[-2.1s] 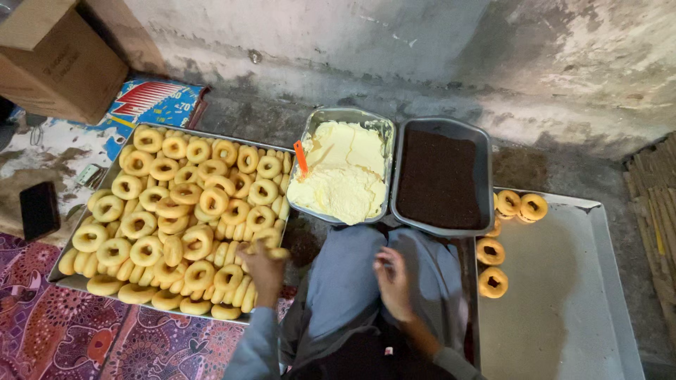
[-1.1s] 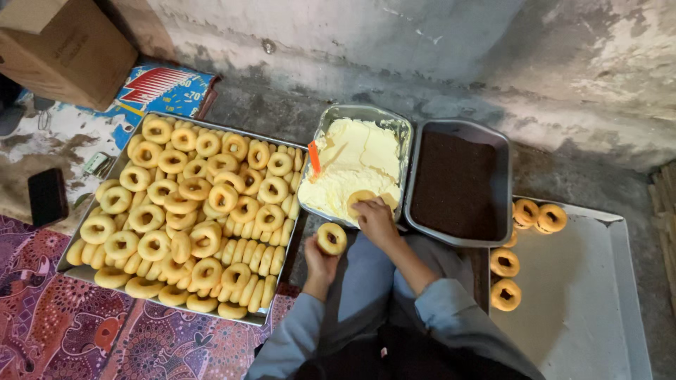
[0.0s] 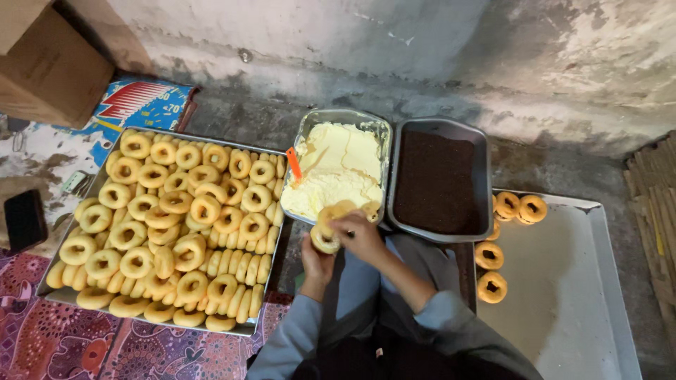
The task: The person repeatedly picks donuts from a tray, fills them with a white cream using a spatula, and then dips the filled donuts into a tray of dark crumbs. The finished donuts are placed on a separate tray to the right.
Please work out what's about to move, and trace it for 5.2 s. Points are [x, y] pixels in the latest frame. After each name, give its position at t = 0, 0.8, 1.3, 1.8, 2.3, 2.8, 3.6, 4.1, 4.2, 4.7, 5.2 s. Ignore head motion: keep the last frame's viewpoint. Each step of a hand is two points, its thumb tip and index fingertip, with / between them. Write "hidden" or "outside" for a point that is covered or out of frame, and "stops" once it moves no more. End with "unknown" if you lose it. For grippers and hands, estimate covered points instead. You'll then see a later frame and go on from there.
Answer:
ring donut: [324, 240] [417, 204] [425, 201] [506, 222] hidden hidden hidden hidden hidden hidden hidden
ring donut: [334, 220] [447, 207] [435, 192] [511, 215] [507, 232] [513, 235] stops
ring donut: hidden hidden hidden hidden hidden [165, 262] [318, 244] [328, 254] [323, 252] [322, 246] [323, 244]
ring donut: [189, 252] [189, 252] [189, 252] [189, 252] [189, 252] [188, 252] [341, 249] [348, 218] [347, 210] stops
left hand: [305, 234]/[323, 223] [419, 208]/[414, 206] [412, 198]/[424, 195] [420, 200]/[409, 179] [267, 269]/[259, 263] [177, 258]/[149, 268] [340, 264]/[325, 250] [308, 247]/[323, 243] [302, 246]/[318, 242] [305, 244]/[318, 235] [305, 242]/[320, 233]
right hand: [337, 237]/[333, 227] [453, 213]/[454, 205] [446, 204]/[449, 190] [513, 218]/[514, 220] [507, 231]/[511, 233] [468, 217]/[472, 207] [349, 237]/[348, 229] [349, 235]/[344, 222] [349, 226]/[344, 219] [343, 229]/[339, 220] [345, 223]/[341, 216]

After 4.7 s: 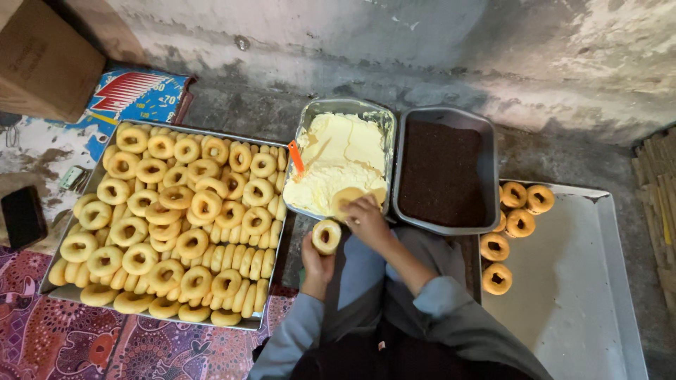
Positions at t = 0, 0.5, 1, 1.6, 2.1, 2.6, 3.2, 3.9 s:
ring donut: [326, 235] [327, 233] [338, 230] [425, 196] [430, 191] [499, 223] hidden hidden
ring donut: [349, 203] [350, 199] [362, 214] [453, 197] [440, 182] [507, 218] [517, 247] [522, 248]
ring donut: [258, 192] [258, 192] [258, 192] [258, 192] [258, 192] [258, 192] [258, 192] [256, 210]
left hand: [308, 233]/[322, 224] [309, 231]/[324, 222] [324, 228]/[340, 219] [429, 202]/[422, 198] [416, 191]/[426, 187] [434, 205]/[420, 178] [250, 234]/[241, 230] [261, 215]/[233, 223]
right hand: [347, 219]/[343, 209] [350, 212]/[345, 205] [367, 230]/[359, 217] [464, 198]/[460, 192] [448, 195]/[448, 185] [512, 222]/[509, 218] [515, 235]/[528, 245] [507, 248]/[527, 250]

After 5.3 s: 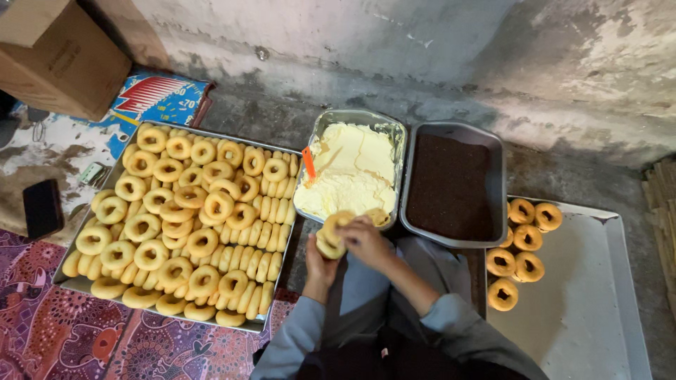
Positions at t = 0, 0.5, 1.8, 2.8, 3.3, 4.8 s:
ring donut: [328, 245] [332, 245] [417, 215] [469, 217] [531, 310] hidden
ring donut: [339, 226] [340, 230] [452, 217] [478, 213] [536, 305] [529, 297]
ring donut: [276, 169] [276, 169] [276, 169] [276, 169] [276, 169] [338, 246]
left hand: [310, 237]/[326, 229] [314, 237]/[331, 229] [415, 213]/[415, 218] [453, 214]/[448, 211] [346, 241]/[324, 225] [346, 261]/[332, 254]
right hand: [345, 242]/[337, 231] [343, 247]/[337, 236] [456, 219]/[456, 211] [489, 217]/[484, 213] [542, 299]/[546, 301] [383, 270]/[385, 256]

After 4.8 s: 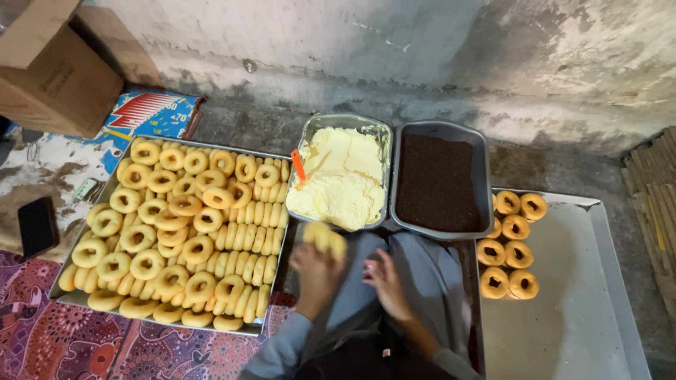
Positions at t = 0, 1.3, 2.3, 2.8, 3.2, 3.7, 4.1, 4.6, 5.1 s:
ring donut: [316, 234] [316, 244] [325, 240] [328, 239] [357, 225] [419, 213] [422, 205] [461, 208] [567, 234]
ring donut: [333, 245] [326, 227] [336, 218] [343, 211] [416, 198] [453, 211] [455, 189] [475, 200] [576, 225]
left hand: [340, 258]/[326, 252] [295, 239]/[315, 231] [306, 237]/[323, 228] [309, 238]/[326, 229] [340, 221]/[357, 215] [421, 219]/[418, 212] [409, 206]/[420, 203] [441, 205]/[439, 203] [331, 221]/[329, 214]
right hand: [377, 266]/[379, 253] [328, 244]/[324, 230] [338, 233]/[335, 221] [343, 227]/[343, 216] [414, 206]/[417, 197] [468, 219]/[463, 212] [454, 205]/[457, 193] [479, 207]/[474, 202] [576, 221]/[581, 228]

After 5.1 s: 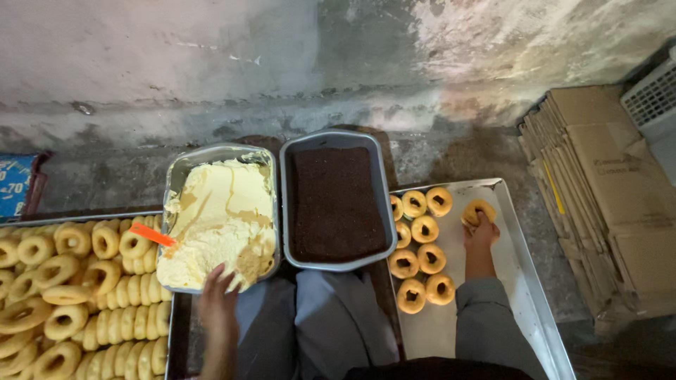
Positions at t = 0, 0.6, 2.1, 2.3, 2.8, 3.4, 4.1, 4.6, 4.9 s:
orange-handled spatula: [156, 236] [156, 236] [156, 236] [156, 236] [156, 236] [152, 216] [203, 214] [287, 206] [277, 222]
ring donut: [478, 213] [462, 196] [446, 215] stops
ring donut: hidden hidden [148, 303] [218, 314] [230, 332] [268, 335] [284, 298] outside outside
ring donut: hidden hidden [179, 287] [254, 303] [237, 321] [278, 334] [268, 294] [292, 375] outside
left hand: [221, 280]/[221, 270] [148, 326]/[147, 317] [201, 299]/[173, 294] [258, 325]/[229, 316] [212, 327]/[240, 307] [269, 338]/[270, 314] [264, 302]/[253, 271] outside/[314, 372] outside
right hand: [481, 205]/[487, 209] [471, 190]/[483, 196] [279, 292]/[287, 265] [268, 299]/[273, 280] [238, 345]/[235, 314] [173, 235]/[159, 216] [228, 196]/[231, 196] [319, 218]/[320, 217] [309, 234]/[303, 218]

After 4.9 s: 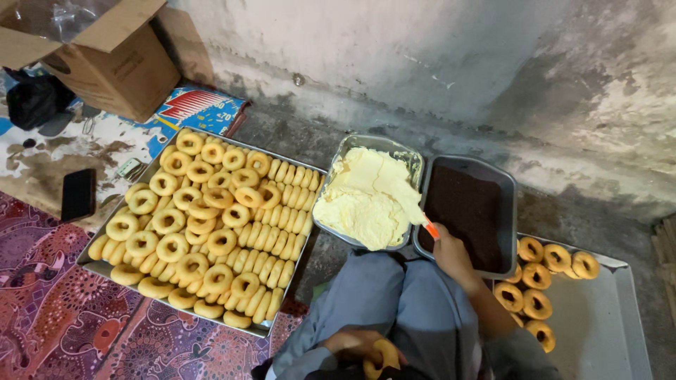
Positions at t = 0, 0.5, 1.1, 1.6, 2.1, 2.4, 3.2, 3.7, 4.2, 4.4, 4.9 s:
orange-handled spatula: [419, 215] [437, 199] [407, 266] [355, 262] [389, 242] [405, 238] [382, 235] [350, 187] [327, 193] stops
ring donut: [373, 366] [371, 360] [375, 361] [371, 360] [373, 358] [373, 359] [378, 354] [376, 352] [347, 288] [331, 283] [374, 292]
ring donut: [387, 356] [384, 349] [365, 351] [361, 354] [362, 351] [364, 352] [368, 347] [368, 346] [335, 282] [334, 274] [428, 257]
left hand: [379, 367]/[403, 364] [377, 360]/[400, 360] [357, 355]/[384, 361] [358, 371]/[384, 370] [356, 360]/[378, 364] [356, 353]/[379, 359] [365, 355]/[389, 357] [365, 355]/[394, 351] [340, 284]/[335, 274] [320, 269]/[335, 266] [362, 268]/[370, 269]
right hand: [437, 237]/[436, 223] [440, 230]/[444, 219] [412, 297]/[418, 276] [364, 288]/[359, 277] [404, 279]/[397, 253] [417, 264]/[416, 248] [389, 256]/[385, 238] [361, 176]/[362, 167] [332, 220]/[329, 207] [342, 281]/[337, 271] [443, 256]/[437, 249]

